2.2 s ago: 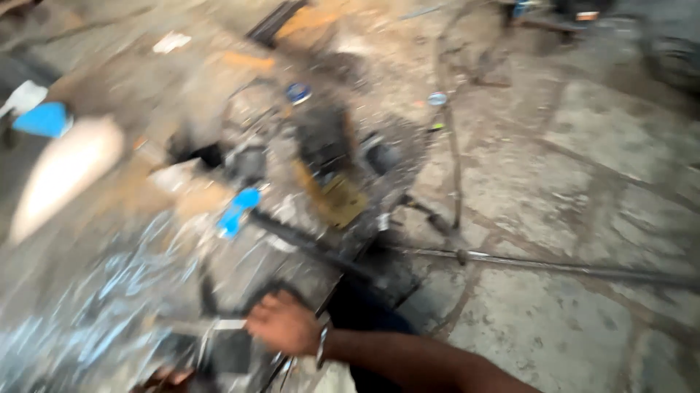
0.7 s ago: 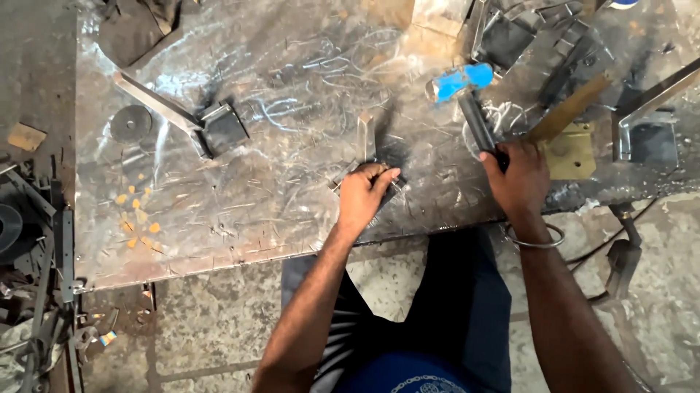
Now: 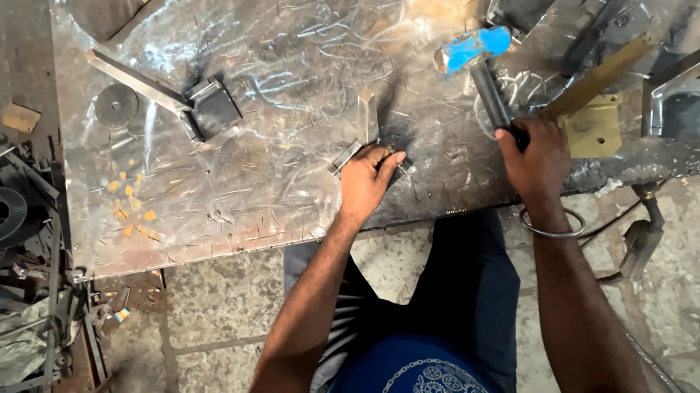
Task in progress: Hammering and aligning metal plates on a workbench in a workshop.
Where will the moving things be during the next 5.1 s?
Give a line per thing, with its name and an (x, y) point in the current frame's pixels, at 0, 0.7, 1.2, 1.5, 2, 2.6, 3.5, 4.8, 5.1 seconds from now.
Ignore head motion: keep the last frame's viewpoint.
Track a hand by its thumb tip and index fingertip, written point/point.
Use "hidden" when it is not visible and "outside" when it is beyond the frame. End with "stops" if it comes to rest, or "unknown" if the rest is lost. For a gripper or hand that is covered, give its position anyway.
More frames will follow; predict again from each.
blue-headed hammer with black handle: (487, 87) (486, 90) (486, 91) (488, 88) (488, 87) (486, 88) (447, 175) (471, 178) (473, 158)
right hand: (499, 132)/(516, 128) (498, 135)/(515, 129) (497, 136)/(515, 132) (499, 134)/(517, 129) (501, 133)/(519, 129) (490, 129)/(512, 116) (457, 196)/(467, 206) (472, 201)/(478, 202) (479, 181)/(482, 191)

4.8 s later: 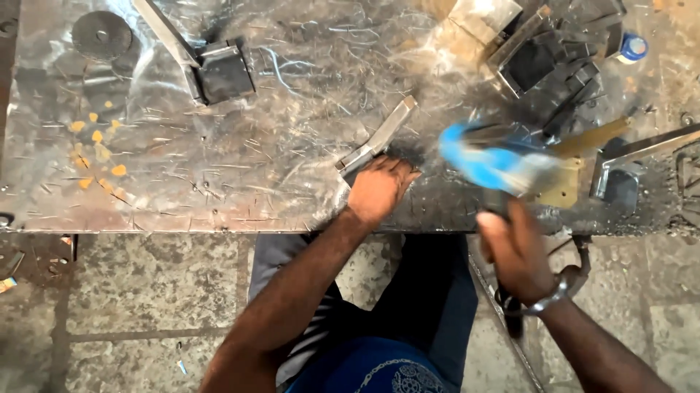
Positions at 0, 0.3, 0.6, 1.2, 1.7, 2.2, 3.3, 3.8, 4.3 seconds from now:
blue-headed hammer with black handle: (498, 196) (507, 179) (481, 190) (513, 181) (585, 190) (523, 170) (495, 164) (498, 162) (496, 157)
dark steel plate bracket with arm: (375, 150) (376, 146) (379, 153) (381, 149) (379, 150) (382, 148) (406, 183) (415, 171) (404, 166)
small steel punch: hidden hidden hidden hidden hidden hidden (429, 72) (357, 78) (374, 174)
left hand: (418, 177)/(408, 173) (419, 178)/(408, 174) (420, 178)/(410, 173) (421, 180)/(411, 176) (420, 181)/(411, 177) (419, 178)/(410, 171) (439, 82)/(437, 106) (368, 83)/(381, 98) (380, 178)/(375, 181)
right hand: (488, 217)/(487, 220) (500, 201)/(496, 211) (485, 214)/(482, 221) (504, 206)/(501, 219) (542, 223)/(522, 222) (506, 189)/(512, 199) (487, 175)/(509, 164) stops

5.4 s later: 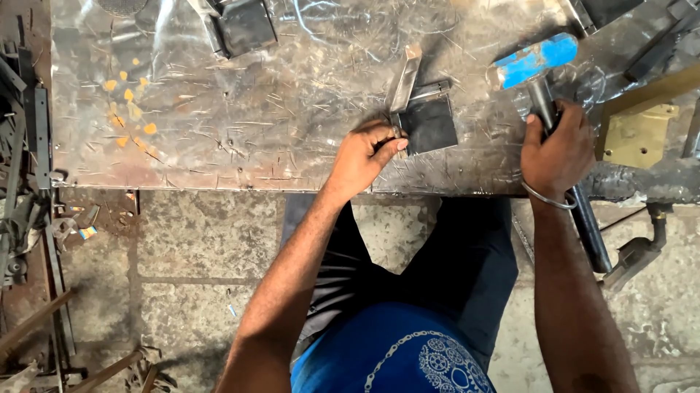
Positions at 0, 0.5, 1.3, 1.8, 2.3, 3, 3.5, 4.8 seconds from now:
blue-headed hammer with black handle: (544, 103) (545, 100) (545, 100) (540, 100) (457, 186) (455, 173) (471, 174) (456, 181)
dark steel plate bracket with arm: (423, 116) (424, 115) (423, 116) (419, 115) (405, 103) (407, 99) (403, 107) (410, 106)
right hand: (531, 121)/(556, 109) (533, 120)/(558, 107) (533, 120)/(560, 106) (527, 127)/(556, 119) (453, 212)/(445, 209) (455, 204)/(455, 213) (471, 209)/(464, 210) (461, 211)/(469, 223)

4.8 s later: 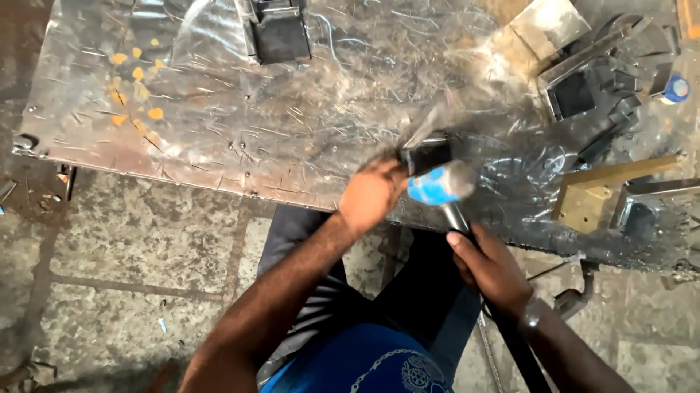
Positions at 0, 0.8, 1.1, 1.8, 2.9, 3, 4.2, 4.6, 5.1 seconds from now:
blue-headed hammer with black handle: (456, 218) (481, 227) (481, 229) (477, 228) (482, 224) (469, 211) (520, 191) (538, 150) (545, 162)
dark steel plate bracket with arm: (425, 147) (422, 156) (426, 154) (423, 152) (423, 145) (423, 141) (422, 153) (434, 160) (450, 173)
small steel punch: hidden (395, 167) (398, 169) (406, 171) hidden hidden hidden (391, 153) (448, 60)
left hand: (409, 189)/(407, 177) (400, 175)/(397, 169) (406, 179)/(400, 176) (408, 182)/(405, 173) (408, 188)/(409, 174) (407, 188)/(409, 174) (403, 177)/(398, 168) (398, 162)/(386, 163) (458, 71)/(456, 90)
right hand: (459, 245)/(463, 257) (470, 239)/(472, 246) (468, 240)/(470, 246) (463, 238)/(467, 244) (481, 246)/(481, 247) (474, 239)/(476, 245) (511, 207)/(518, 216) (517, 179)/(540, 163) (511, 190)/(536, 176)

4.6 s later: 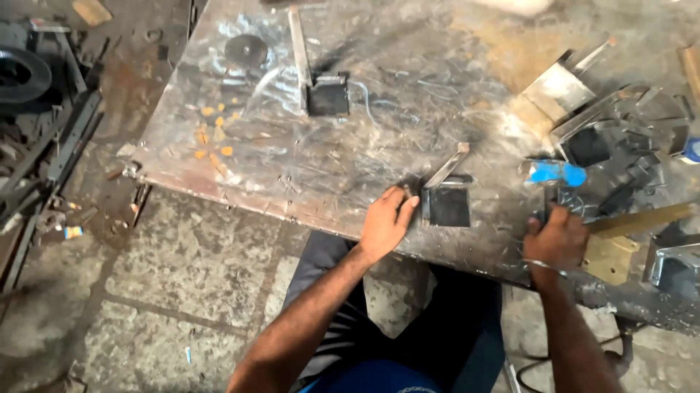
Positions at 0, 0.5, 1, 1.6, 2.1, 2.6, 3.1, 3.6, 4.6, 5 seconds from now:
blue-headed hammer with black handle: (551, 196) (560, 206) (563, 219) (559, 216) (560, 212) (538, 216) stops
dark steel plate bracket with arm: (446, 199) (459, 210) (504, 119) (487, 111) stops
small steel punch: (408, 192) (451, 117) (467, 63) (220, 53) (325, 122) (393, 167) (393, 165) (396, 162) (350, 185) (365, 204)
shiny steel plate bracket with arm: (558, 93) (558, 93) (558, 93) (558, 93) (558, 93) (558, 93) (551, 94) (547, 87) (470, 256) (429, 291)
left hand: (414, 199)/(404, 201) (460, 125)/(461, 140) (476, 66)/(485, 72) (252, 47)/(254, 57) (344, 84)/(335, 85) (395, 176)/(386, 169) (394, 172)/(387, 166) (396, 171)/(389, 165) (359, 196)/(379, 187) (369, 217)/(384, 224)
right hand: (533, 223)/(554, 208) (526, 232)/(548, 219) (530, 242)/(549, 230) (525, 240)/(543, 231) (526, 239)/(547, 230) (573, 86)/(592, 73) (575, 94)/(583, 90) (554, 85)/(566, 77) (507, 252)/(503, 243) (468, 289)/(465, 277)

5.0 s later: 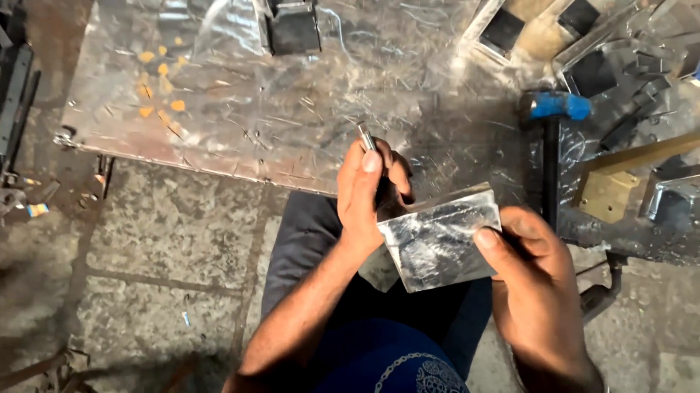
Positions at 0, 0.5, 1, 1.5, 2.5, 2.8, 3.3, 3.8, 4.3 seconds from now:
small steel punch: (366, 140) (382, 143) (383, 149) (400, 165) (405, 170) (403, 167) (391, 158) (400, 167) (399, 166)
shiny steel plate bracket with arm: (442, 240) (450, 253) (446, 259) (426, 267) (418, 263) (432, 268) (456, 272) (469, 270) (465, 270)
left hand: (372, 155)/(390, 164) (382, 161)/(400, 174) (383, 164)/(399, 179) (390, 164)/(411, 180) (398, 168)/(418, 190) (396, 168)/(414, 188) (390, 171)/(405, 193) (400, 183)/(419, 198) (400, 182)/(418, 197)
right hand: (488, 237)/(483, 223) (489, 258)/(487, 234) (484, 265)/(483, 240) (445, 286)/(456, 255) (431, 289)/(447, 260) (460, 285)/(468, 253) (496, 273)/(499, 247) (502, 251)/(494, 243) (492, 250)/(482, 239)

